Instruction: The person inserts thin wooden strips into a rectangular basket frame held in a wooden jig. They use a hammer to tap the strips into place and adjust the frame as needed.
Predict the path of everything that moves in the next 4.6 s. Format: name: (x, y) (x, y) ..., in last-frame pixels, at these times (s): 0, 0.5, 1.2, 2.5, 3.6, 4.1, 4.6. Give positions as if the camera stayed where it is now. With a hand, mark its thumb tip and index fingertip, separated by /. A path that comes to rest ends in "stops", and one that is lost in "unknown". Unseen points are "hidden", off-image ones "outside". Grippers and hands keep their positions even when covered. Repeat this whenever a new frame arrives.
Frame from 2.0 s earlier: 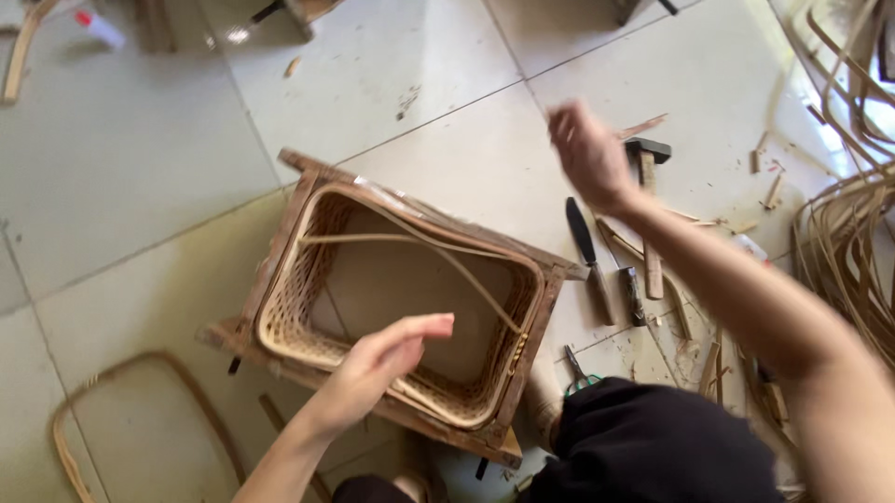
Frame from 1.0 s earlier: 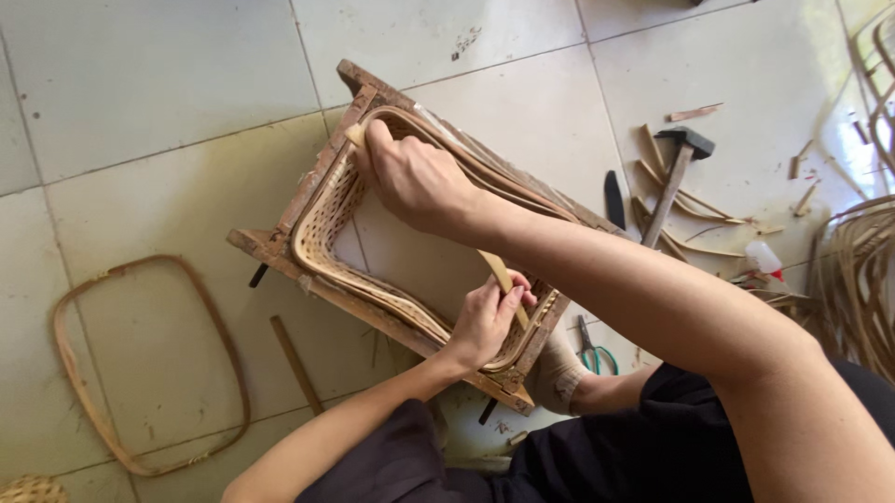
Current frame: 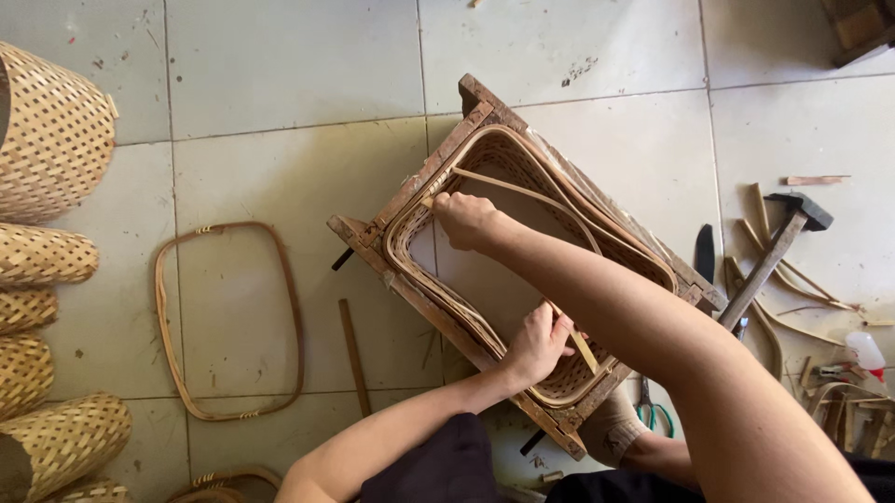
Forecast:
hammer with wooden handle: (773, 254) (773, 254) (773, 254) (810, 239) (821, 351) (803, 344) (789, 319)
wooden jig with woven basket: (529, 268) (529, 268) (529, 268) (546, 244) (540, 245) (532, 251) (532, 251)
long bent bamboo strip: (529, 279) (530, 279) (520, 239) stops
left hand: (569, 313)/(571, 315) (571, 311)/(573, 317) (459, 376)/(494, 323) (553, 363)/(551, 309) (549, 355)/(553, 313) (542, 262)/(524, 253) (493, 205)/(489, 192)
right hand: (456, 226)/(454, 216) (456, 226)/(453, 214) (624, 388)/(614, 365) (777, 245)/(799, 237) (699, 332)/(640, 299) (723, 343)/(705, 293) (723, 315)/(730, 271)

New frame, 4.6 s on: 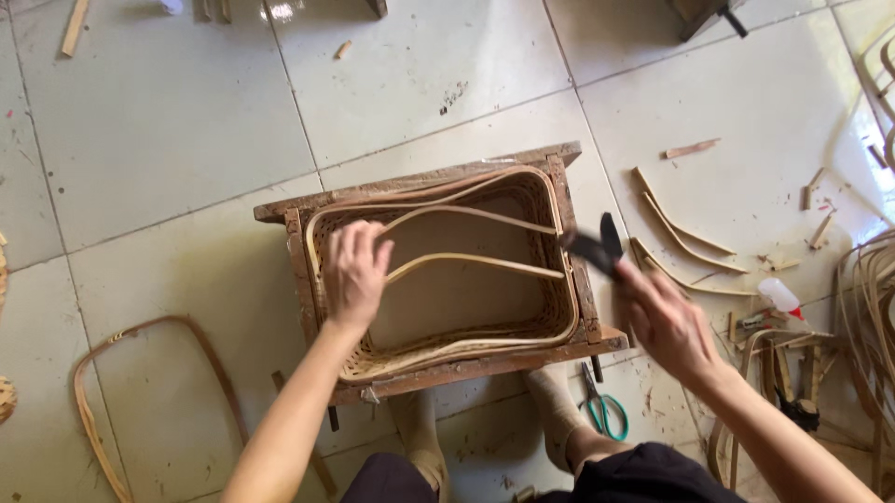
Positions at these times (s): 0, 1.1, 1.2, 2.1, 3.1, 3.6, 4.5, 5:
hammer with wooden handle: (654, 305) (635, 263) (649, 290) (442, 382) (441, 385) (364, 241) (566, 156) (723, 194)
left hand: (396, 239)/(389, 227) (473, 198)/(435, 167) (475, 197)/(432, 167) (475, 206)/(437, 180) (467, 205)/(434, 176) (475, 204)/(438, 171) (463, 271)/(460, 246) (501, 374)/(494, 325)
right hand: (628, 299)/(621, 258) (600, 257)/(558, 225) (612, 297)/(553, 280) (438, 392)/(413, 345) (464, 392)/(408, 356) (417, 238)/(356, 222) (590, 183)/(586, 159) (708, 225)/(731, 204)

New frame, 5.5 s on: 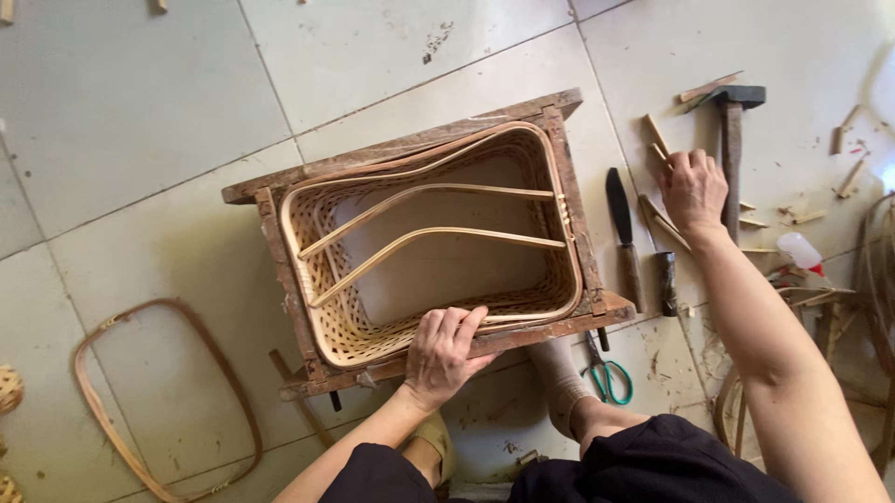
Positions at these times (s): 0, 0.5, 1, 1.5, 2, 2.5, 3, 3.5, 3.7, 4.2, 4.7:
hammer with wooden handle: (731, 154) (731, 154) (731, 154) (744, 154) (689, 213) (678, 297) (679, 301) (682, 241) (711, 118) (716, 152) (717, 155)
short bent bamboo strip: (663, 147) (663, 147) (663, 147) (663, 147) (663, 147) (663, 147) (663, 147) (663, 147) (663, 147) (663, 147) (707, 166)
thin curved bamboo strip: (692, 203) (700, 157) (663, 252) (591, 345) stops
right hand: (662, 175)/(673, 167) (686, 127)/(684, 105) (643, 161)/(639, 173) (736, 166)/(767, 130) (679, 233)/(647, 203) (614, 299)/(553, 285) (628, 301)/(562, 289) (640, 246)/(580, 223) (701, 133)/(702, 83) (686, 146)/(693, 114) (682, 47)/(681, 50)

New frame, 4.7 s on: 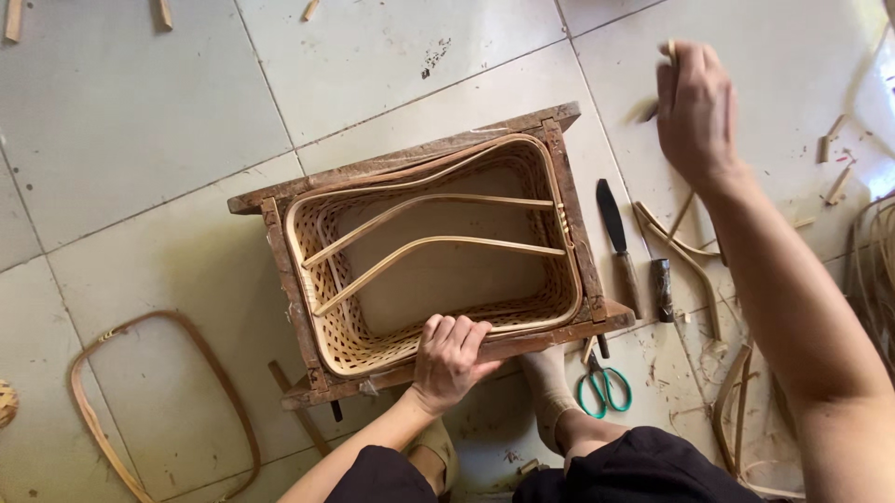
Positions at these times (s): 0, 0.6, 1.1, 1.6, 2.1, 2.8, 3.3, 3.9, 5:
short bent bamboo strip: (692, 175) (528, 245) (529, 250) (528, 247) (526, 242) (519, 255) stops
short bent bamboo strip: (682, 246) (682, 246) (682, 246) (682, 246) (682, 246) (674, 255) (642, 262) (572, 341) (486, 260)
left hand: (496, 363)/(485, 324) (496, 366)/(485, 332) (466, 201)/(457, 175) (447, 172)/(437, 161) (448, 171)/(437, 163) (477, 367)/(466, 328) (481, 366)/(459, 324) (474, 366)/(455, 332) (475, 372)/(457, 343)
right hand: (666, 63)/(665, 65) (505, 150)/(501, 157) (497, 163)/(503, 174) (494, 167)/(502, 170) (497, 176)/(500, 174) (641, 200)/(647, 197) (589, 238)/(579, 236) (499, 355)/(470, 329) (465, 144)/(462, 167)

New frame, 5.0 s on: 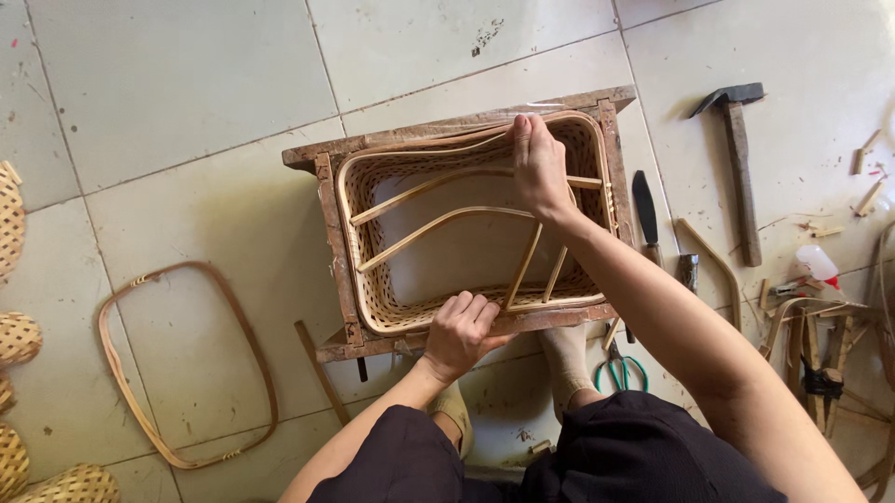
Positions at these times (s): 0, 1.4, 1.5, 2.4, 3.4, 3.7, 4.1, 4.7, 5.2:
short bent bamboo strip: (538, 224) (541, 216) (539, 214) (545, 203) stops
short bent bamboo strip: (729, 274) (729, 274) (729, 274) (729, 274) (729, 274) (728, 203) (728, 90) (494, 234) (495, 242)
left hand: (508, 342)/(493, 310) (464, 136)/(462, 130) (464, 134)/(462, 128) (440, 154)/(441, 141) (433, 155)/(437, 144) (441, 148)/(440, 136) (442, 154)/(438, 145) (453, 145)/(447, 142) (460, 144)/(453, 143)
right hand: (524, 112)/(513, 138) (501, 143)/(510, 146) (501, 146)/(508, 150) (476, 152)/(476, 119) (662, 177)/(669, 180) (674, 220)/(680, 216) (678, 85)/(668, 76) (469, 128)/(474, 131) (463, 149)/(468, 151)

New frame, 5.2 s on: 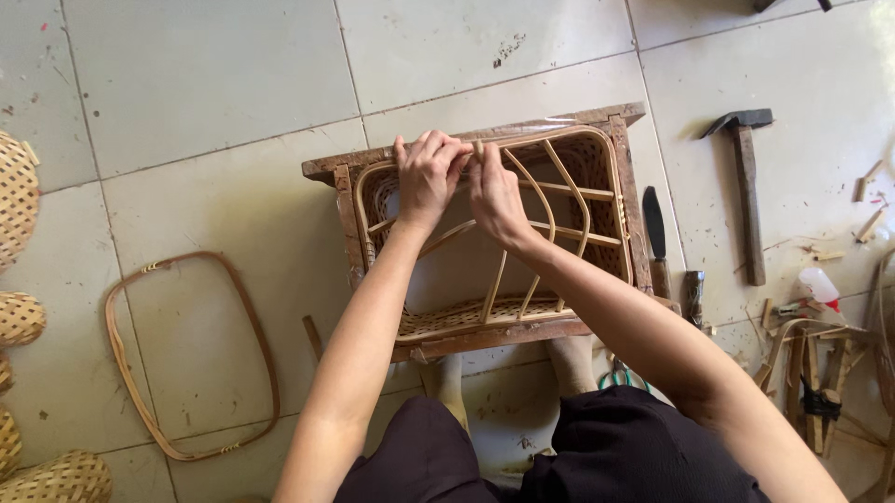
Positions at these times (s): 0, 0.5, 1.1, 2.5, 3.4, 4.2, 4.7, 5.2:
short bent bamboo strip: (503, 254) (514, 250) (538, 212) (522, 240) (517, 237) (531, 237) stops
left hand: (472, 153)/(465, 151) (462, 175)/(467, 168) (507, 340)/(498, 308) (460, 157)/(460, 147) (460, 145)/(460, 142) (416, 169)/(423, 162) (410, 151)/(405, 148) (411, 161)/(409, 154)
right hand: (475, 158)/(479, 160) (489, 152)/(479, 155) (521, 134)/(516, 136) (490, 181)/(498, 167) (485, 184)/(490, 169) (666, 241)/(659, 226) (688, 271)/(692, 265) (639, 215)/(642, 218)

